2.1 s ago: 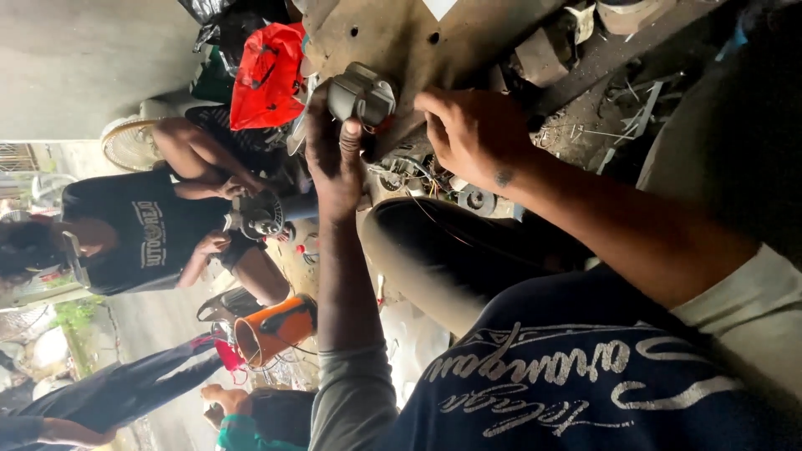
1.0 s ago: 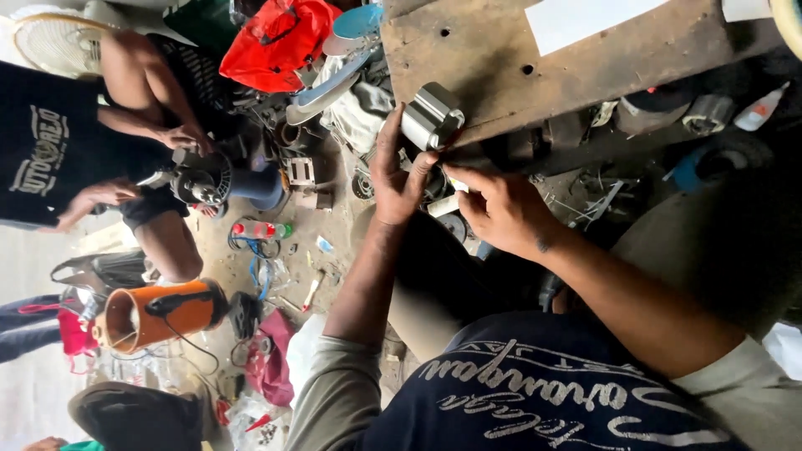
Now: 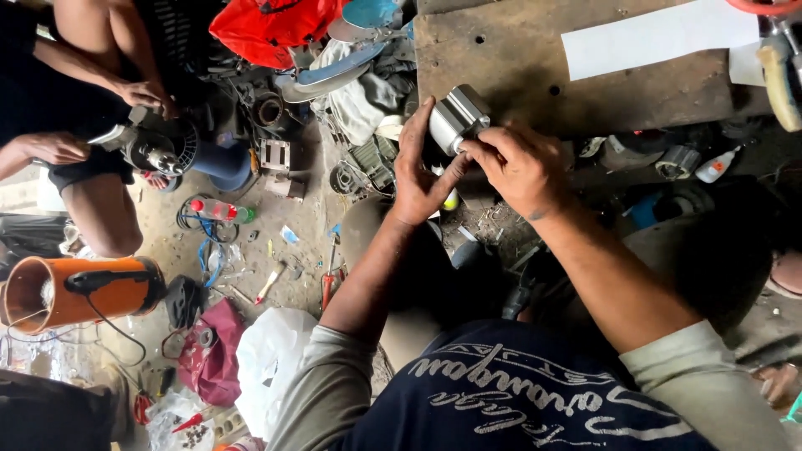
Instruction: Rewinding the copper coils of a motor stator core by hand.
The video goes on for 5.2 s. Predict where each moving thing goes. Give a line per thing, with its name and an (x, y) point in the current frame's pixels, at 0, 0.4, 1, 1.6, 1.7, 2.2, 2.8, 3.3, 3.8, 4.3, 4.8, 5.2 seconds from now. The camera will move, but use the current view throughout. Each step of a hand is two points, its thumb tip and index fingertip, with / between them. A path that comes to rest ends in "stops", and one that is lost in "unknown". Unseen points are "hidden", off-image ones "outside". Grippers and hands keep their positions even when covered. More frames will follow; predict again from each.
silver metal stator core: (459, 119) (459, 118) (476, 124) (464, 120) (463, 118) (458, 119) (480, 114) (470, 103) (457, 108) (453, 93) (454, 110) (446, 119)
thin copper wire strand: (487, 153) (497, 160) (503, 149) (510, 136) (499, 130) (499, 129) (497, 123) (492, 134) (486, 145) (475, 153) (471, 171) (467, 174)
left hand: (475, 156)/(431, 104) (476, 150)/(432, 101) (467, 102)/(482, 84) (435, 84)/(447, 77) (437, 94)/(444, 76) (436, 106)/(432, 67) (462, 117)/(466, 90) (465, 91)/(462, 87) (444, 92)/(440, 98) (429, 93)/(437, 100) (434, 111)/(434, 101) (464, 156)/(419, 97)
right hand: (468, 142)/(479, 137) (514, 174)/(516, 165) (496, 143)/(495, 132) (537, 164)/(523, 151) (518, 146)/(505, 134) (505, 135)/(508, 136) (503, 135)/(506, 129) (504, 135)/(500, 124) (513, 156)/(506, 152) (500, 164)/(495, 160) (497, 191)/(491, 184) (498, 199)/(487, 181)

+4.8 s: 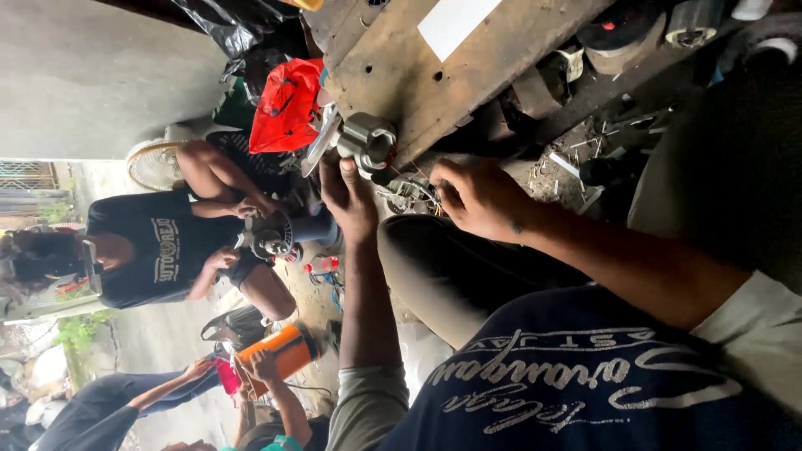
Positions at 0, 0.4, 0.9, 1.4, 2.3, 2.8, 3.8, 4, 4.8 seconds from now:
silver metal stator core: (367, 142) (369, 149) (383, 143) (386, 152) (377, 150) (380, 143) stops
thin copper wire strand: (411, 180) (415, 182) (419, 182) (394, 183) (410, 164) (419, 154) (473, 141) (426, 138) (398, 132)
left hand: (345, 155)/(350, 143) (401, 170)/(339, 145) (414, 168)/(342, 143) (419, 166)/(352, 144) (397, 175)/(346, 143) (406, 161)/(351, 140) (364, 133)/(372, 113) (349, 132)/(360, 116) (360, 155)/(342, 124)
right hand: (444, 185)/(435, 182) (453, 189)/(437, 178) (447, 223)/(425, 204) (411, 204)/(400, 204) (395, 164)/(402, 166) (445, 157)/(432, 141) (506, 152)/(493, 143) (466, 149)/(451, 144) (413, 138)/(409, 138)

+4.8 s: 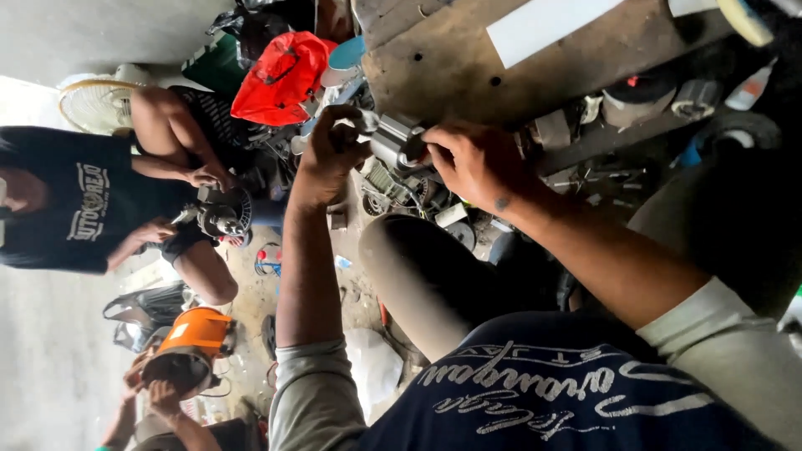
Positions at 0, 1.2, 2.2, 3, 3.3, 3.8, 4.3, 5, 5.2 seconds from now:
silver metal stator core: (397, 142) (386, 141) (392, 128) (391, 125) (396, 142) (426, 136) (407, 126) (405, 125) (400, 127)
thin copper wire strand: (420, 138) (433, 140) (443, 153) (438, 182) (448, 204) (442, 177) (436, 145) hidden hidden
left hand: (371, 151)/(360, 116) (372, 107)/(377, 111) (392, 158)/(363, 117) (393, 160)/(361, 125) (411, 170)/(369, 141) (456, 158)/(395, 128) (432, 155)/(380, 117) (443, 152)/(381, 116) (429, 149)/(376, 116)
right hand: (434, 147)/(429, 146) (451, 155)/(445, 157) (470, 170)/(466, 160) (477, 229)/(468, 217) (452, 208)/(447, 182) (479, 148)/(467, 137) (461, 167)/(442, 153) (435, 198)/(423, 185) (426, 148)/(419, 145)

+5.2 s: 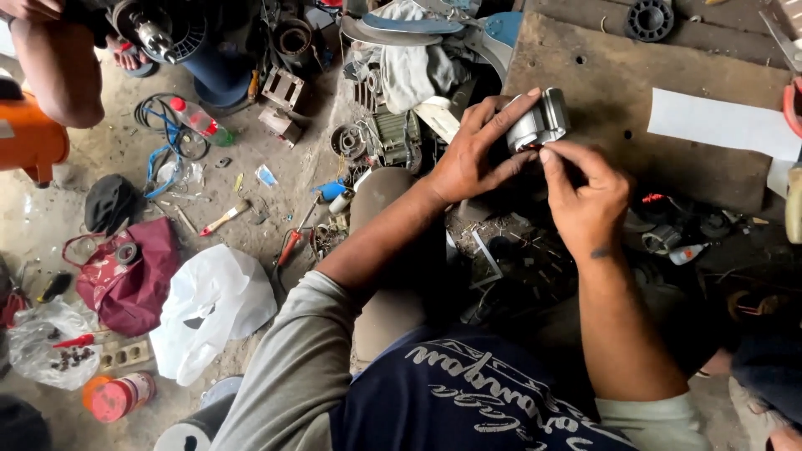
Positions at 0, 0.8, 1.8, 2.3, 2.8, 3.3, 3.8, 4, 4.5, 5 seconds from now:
silver metal stator core: (536, 119) (543, 123) (538, 126) (525, 131) (523, 132) (558, 110) (553, 106) (557, 110) (561, 112) (535, 117)
thin copper wire strand: hidden hidden (575, 152) (563, 143) (546, 145) (470, 237) (458, 242) (441, 231) (454, 221) (484, 228)
left hand: (535, 157)/(531, 92) (533, 120)/(535, 49) (533, 99)/(544, 83) (502, 116)/(507, 83) (513, 154)/(503, 112) (549, 121)/(541, 82) (542, 109)/(542, 82) (548, 118)/(547, 89) (549, 124)/(548, 91) (518, 133)/(522, 96)
right hand: (545, 155)/(543, 149) (547, 150)/(553, 150) (584, 187)/(586, 170) (559, 155)/(567, 153) (545, 149)/(549, 150) (549, 146)/(553, 144) (571, 165)/(569, 154) (547, 148)/(544, 137) (559, 158)/(553, 142) (549, 200)/(541, 184)

